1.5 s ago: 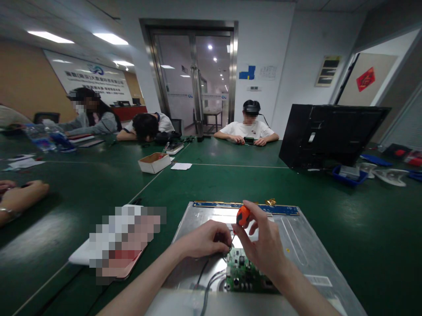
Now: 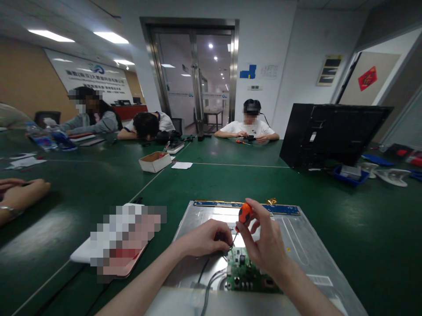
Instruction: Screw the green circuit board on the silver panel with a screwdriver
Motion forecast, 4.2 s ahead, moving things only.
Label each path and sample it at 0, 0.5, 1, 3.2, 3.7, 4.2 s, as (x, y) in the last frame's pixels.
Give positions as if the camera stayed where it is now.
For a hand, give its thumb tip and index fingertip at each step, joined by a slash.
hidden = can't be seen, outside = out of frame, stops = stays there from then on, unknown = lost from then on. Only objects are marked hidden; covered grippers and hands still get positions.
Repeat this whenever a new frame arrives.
orange and black screwdriver: (243, 216) (249, 212) (249, 211) (245, 230) (248, 236) (240, 244)
left hand: (229, 251)/(231, 250) (227, 233)/(229, 234) (226, 231)/(227, 233) unknown
right hand: (243, 224)/(246, 202) (247, 219)/(252, 197) (247, 219)/(252, 198) (245, 239)/(249, 213) (245, 249)/(254, 217) (241, 255)/(242, 225)

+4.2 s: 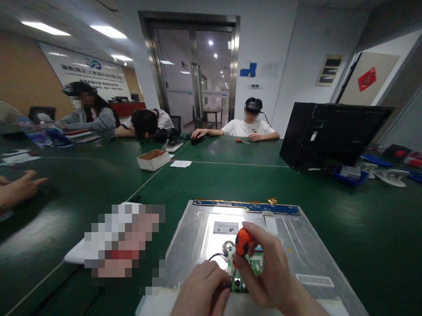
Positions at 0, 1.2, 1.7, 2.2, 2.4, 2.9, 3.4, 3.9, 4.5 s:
right hand: (243, 257)/(245, 226) (244, 261)/(242, 233) (242, 266)/(239, 236) (239, 264)/(238, 239) (243, 267)/(239, 237) (241, 259)/(240, 236) (243, 267)/(241, 234) (238, 260)/(237, 235) (244, 263)/(241, 235)

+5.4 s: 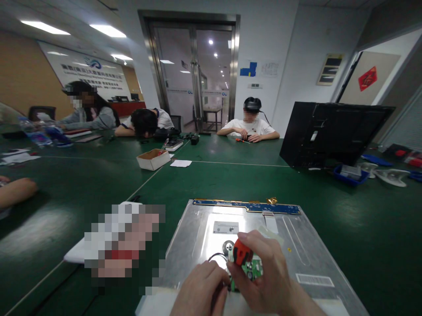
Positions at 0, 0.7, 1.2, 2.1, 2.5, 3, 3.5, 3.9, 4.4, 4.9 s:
right hand: (240, 263)/(238, 240) (239, 265)/(237, 244) (243, 264)/(240, 236) (244, 263)/(239, 235) (242, 268)/(237, 239) (244, 263)/(241, 240) (248, 271)/(240, 241) (242, 268)/(238, 244) (245, 268)/(238, 241) (242, 274)/(235, 242)

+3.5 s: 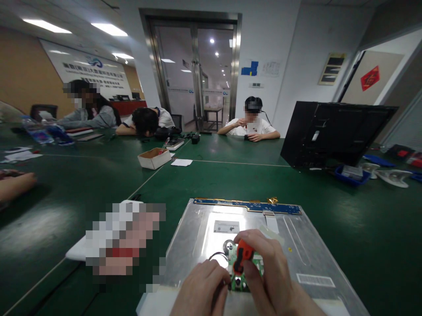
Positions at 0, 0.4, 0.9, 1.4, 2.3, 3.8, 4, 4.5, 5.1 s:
right hand: (249, 270)/(241, 241) (243, 267)/(239, 244) (246, 268)/(239, 240) (243, 274)/(236, 242) (248, 270)/(239, 239) (242, 271)/(234, 238) (251, 263)/(238, 233) (242, 271)/(236, 243) (249, 261)/(237, 238)

